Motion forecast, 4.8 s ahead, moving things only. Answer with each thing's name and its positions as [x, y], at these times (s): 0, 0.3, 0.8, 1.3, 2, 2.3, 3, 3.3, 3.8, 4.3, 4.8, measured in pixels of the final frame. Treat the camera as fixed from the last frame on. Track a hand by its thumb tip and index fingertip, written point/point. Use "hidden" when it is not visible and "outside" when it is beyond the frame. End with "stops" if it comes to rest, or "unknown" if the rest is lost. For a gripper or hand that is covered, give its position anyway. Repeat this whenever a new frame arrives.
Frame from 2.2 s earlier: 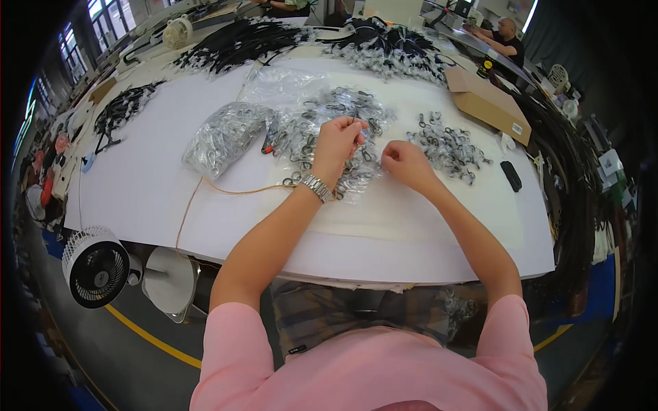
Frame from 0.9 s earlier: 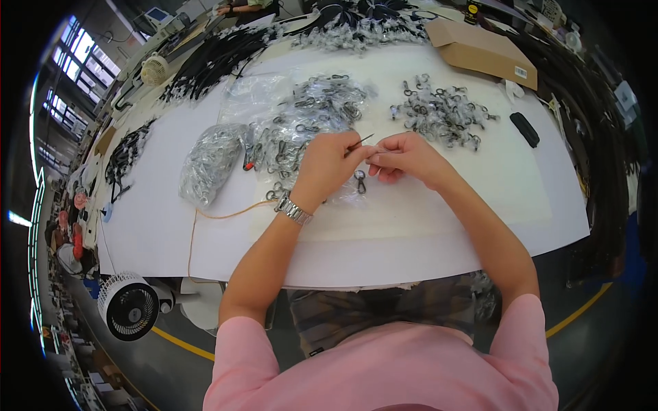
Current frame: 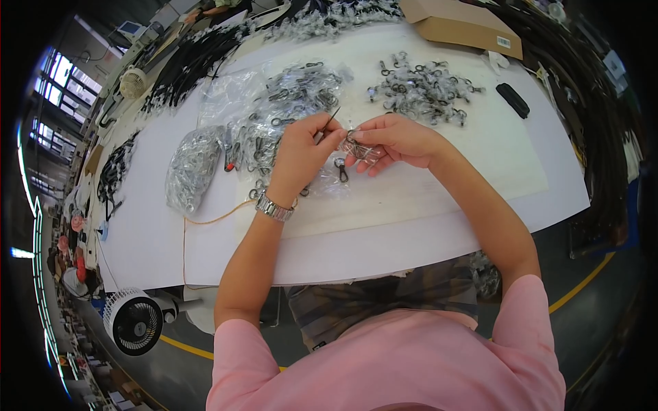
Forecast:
awl with yellow handle: [323, 129] [322, 124] [337, 134] [343, 139] [331, 139] [329, 132] [307, 133] [319, 137] [326, 139] [322, 125] [326, 130]
metal snap hook with clear plastic sleeve: [359, 147] [367, 137] [365, 133] [359, 129] [359, 133] [353, 128] [343, 121] [353, 122] [352, 118] [351, 132] [347, 139]
left hand: [342, 133]/[339, 135] [342, 127]/[340, 133] [356, 129]/[364, 127] [361, 134]/[368, 143] [353, 131]/[359, 137] [352, 127]/[358, 130] [336, 117]/[337, 118] [347, 123]/[344, 127] [353, 125]/[350, 140] [340, 118]/[346, 123] [346, 129]/[343, 131]
right hand: [354, 137]/[352, 148] [357, 129]/[355, 139] [360, 112]/[350, 118] [362, 112]/[348, 123] [361, 110]/[349, 121] [378, 96]/[362, 101] [371, 103]/[357, 110] [373, 103]/[356, 109] [358, 117]/[343, 117] [359, 121]/[348, 130] [351, 138]/[345, 142]

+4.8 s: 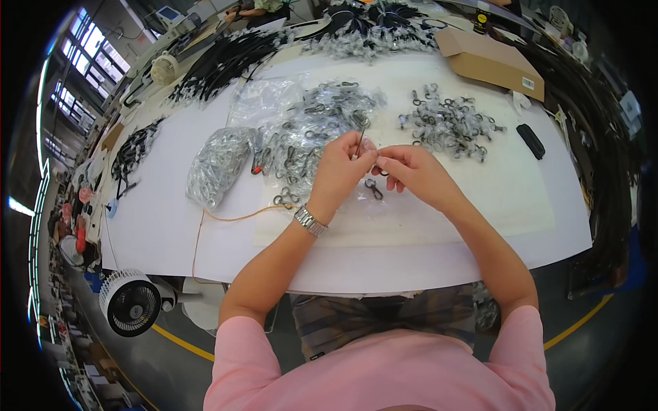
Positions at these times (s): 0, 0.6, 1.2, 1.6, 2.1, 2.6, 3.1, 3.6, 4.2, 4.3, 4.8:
awl with yellow handle: [358, 150] [361, 150] [374, 157] [372, 147] [338, 126] [355, 139] [364, 153] [366, 154] [376, 164] [389, 165] [379, 170]
metal snap hook with clear plastic sleeve: [376, 161] [385, 162] [387, 150] [384, 147] hidden hidden hidden hidden hidden hidden hidden
metal snap hook with clear plastic sleeve: [373, 189] [373, 189] [373, 189] [373, 189] [371, 191] [383, 169] [388, 177] [397, 183] [408, 164] [409, 161] [396, 160]
left hand: [376, 151]/[373, 153] [376, 149]/[380, 151] [381, 156]/[395, 149] [372, 147]/[383, 137] [344, 124]/[356, 128] [366, 137]/[371, 140] [380, 160]/[370, 168] [380, 159]/[371, 164] [396, 163]/[385, 170] [405, 170]/[392, 172] [394, 169]/[387, 163]
right hand: [381, 161]/[373, 164] [388, 166]/[388, 173] [392, 148]/[389, 161] [397, 141]/[389, 149] [368, 194]/[375, 179] [389, 168]/[389, 172] [385, 163]/[384, 174] [384, 167]/[386, 177] [410, 136]/[402, 137] [411, 138]/[401, 137] [403, 141]/[383, 135]

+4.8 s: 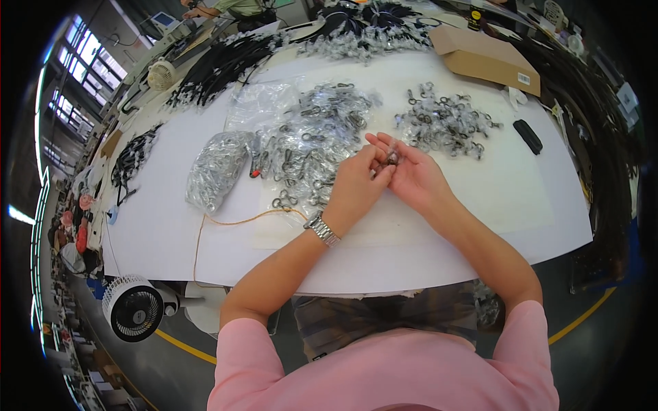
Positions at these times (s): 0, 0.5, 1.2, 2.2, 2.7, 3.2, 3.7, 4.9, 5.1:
awl with yellow handle: [375, 169] [363, 154] [353, 151] [347, 150] [343, 147] [355, 154] [350, 146] [366, 152] [368, 150]
metal snap hook with clear plastic sleeve: [392, 158] [383, 154] [381, 149] [377, 147] [380, 143] [383, 144] [378, 159] [377, 148] [377, 146]
left hand: [390, 168]/[383, 162] [378, 158]/[372, 158] [376, 149]/[380, 146] [368, 146]/[366, 144] [369, 147]/[363, 151] [378, 149]/[376, 160] [368, 138]/[371, 148] [371, 155]/[381, 140] [373, 155]/[384, 141]
right hand: [398, 140]/[378, 134] [394, 140]/[381, 144] [401, 131]/[389, 137] [399, 131]/[384, 136] [399, 134]/[384, 133] [387, 140]/[371, 137] [382, 147]/[365, 136] [384, 149]/[381, 161] [384, 148]/[381, 160]

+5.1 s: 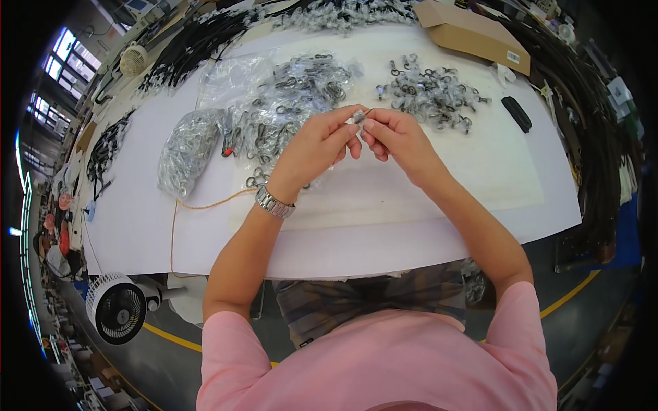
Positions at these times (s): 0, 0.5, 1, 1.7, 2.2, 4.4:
awl with yellow handle: [350, 123] [300, 96] [314, 96] [333, 116] [324, 120] [371, 96]
metal snap hook with clear plastic sleeve: hidden hidden [358, 125] [357, 132] [356, 122] [400, 112]
left hand: [355, 128]/[367, 113] [318, 99]/[328, 95] [326, 96]/[331, 101] [353, 117]/[340, 138] [351, 116]/[351, 122] [382, 107]/[372, 113]
right hand: [367, 121]/[364, 134] [399, 89]/[390, 92] [367, 128]/[370, 125] [362, 135]/[361, 139] [371, 126]/[364, 127] [404, 109]/[395, 110]

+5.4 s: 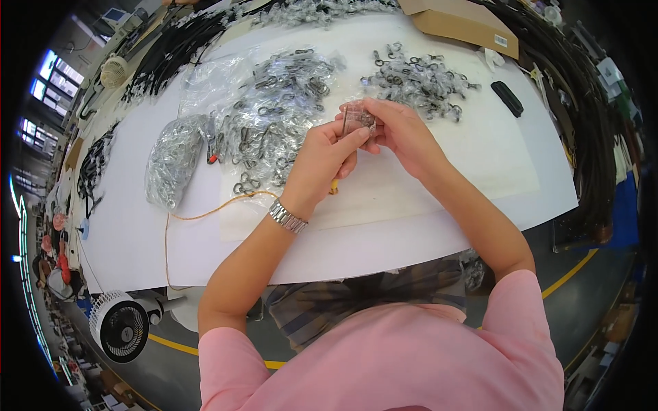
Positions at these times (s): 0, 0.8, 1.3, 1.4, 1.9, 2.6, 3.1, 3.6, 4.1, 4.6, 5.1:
awl with yellow handle: [341, 134] [312, 124] [301, 124] [299, 122] [302, 127] [320, 130] [313, 122] [316, 122] [314, 124] [319, 120] [259, 113]
metal snap hook with clear plastic sleeve: [361, 120] [338, 115] [339, 116] [337, 114] [342, 114] [352, 114] [353, 130] [351, 126] [343, 133] [347, 133] [338, 123]
left hand: [365, 130]/[370, 137] [344, 120]/[344, 117] [336, 113]/[336, 112] [331, 110]/[331, 110] [333, 112]/[331, 113] [346, 118]/[344, 133] [338, 114]/[344, 122] [344, 119]/[338, 127] [338, 116]/[339, 125] [348, 122]/[343, 125] [291, 103]/[299, 99]
right hand: [370, 99]/[348, 112] [375, 91]/[356, 101] [368, 96]/[354, 106] [368, 97]/[353, 107] [374, 94]/[354, 105] [359, 105]/[341, 108] [355, 121]/[340, 108] [354, 131]/[347, 125] [356, 141]/[356, 139] [351, 136]/[353, 141] [348, 130]/[351, 138]

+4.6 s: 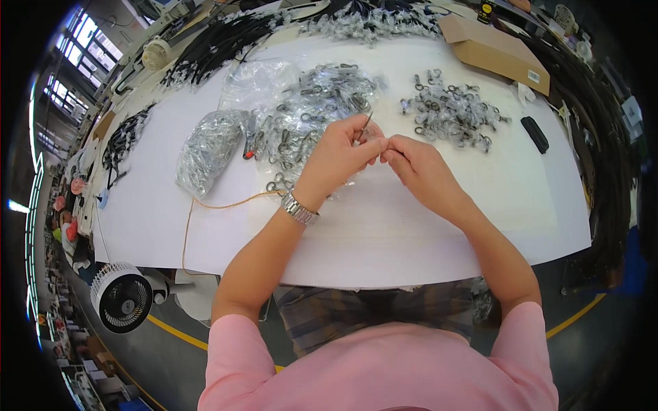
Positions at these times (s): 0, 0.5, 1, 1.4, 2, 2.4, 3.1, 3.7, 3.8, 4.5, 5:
awl with yellow handle: [361, 134] [303, 117] [378, 138] [363, 127] hidden hidden [374, 104] [388, 109] [398, 117] [352, 133] [375, 150]
metal snap hook with clear plastic sleeve: [386, 150] [378, 139] [389, 137] [418, 118] hidden hidden hidden hidden hidden hidden hidden
metal snap hook with clear plastic sleeve: hidden hidden hidden hidden hidden hidden [393, 129] [405, 131] [406, 133] [379, 142] [399, 147]
left hand: [388, 139]/[383, 141] [336, 113]/[344, 110] [384, 140]/[396, 137] [364, 126]/[374, 130] [346, 97]/[356, 104] [341, 87]/[352, 96] [385, 122]/[380, 119] [398, 125]/[391, 114] [402, 133]/[394, 128] [377, 139]/[377, 150] [395, 147]/[401, 158]
right hand: [389, 153]/[390, 158] [386, 147]/[388, 155] [394, 138]/[392, 151] [428, 115]/[420, 121] [380, 101]/[388, 97] [386, 81]/[394, 81] [391, 129]/[394, 130] [407, 127]/[403, 129] [407, 130]/[404, 133] [394, 122]/[388, 130] [402, 122]/[404, 135]

